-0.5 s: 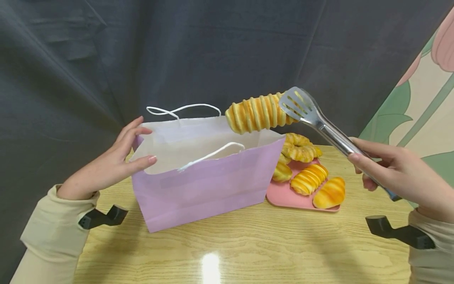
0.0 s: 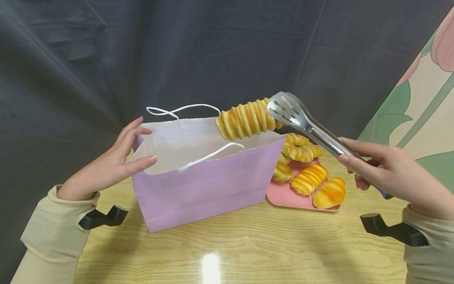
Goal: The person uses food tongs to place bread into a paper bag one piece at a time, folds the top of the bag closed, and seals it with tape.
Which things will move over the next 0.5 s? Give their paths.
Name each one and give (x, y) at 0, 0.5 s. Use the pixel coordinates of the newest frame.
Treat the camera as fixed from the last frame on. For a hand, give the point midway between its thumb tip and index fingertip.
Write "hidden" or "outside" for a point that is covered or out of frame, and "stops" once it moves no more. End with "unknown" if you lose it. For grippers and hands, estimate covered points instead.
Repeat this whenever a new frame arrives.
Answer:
metal food tongs: (323, 137) (311, 140)
long ridged spiral bread: (251, 119) (240, 126)
right hand: (342, 153) (331, 153)

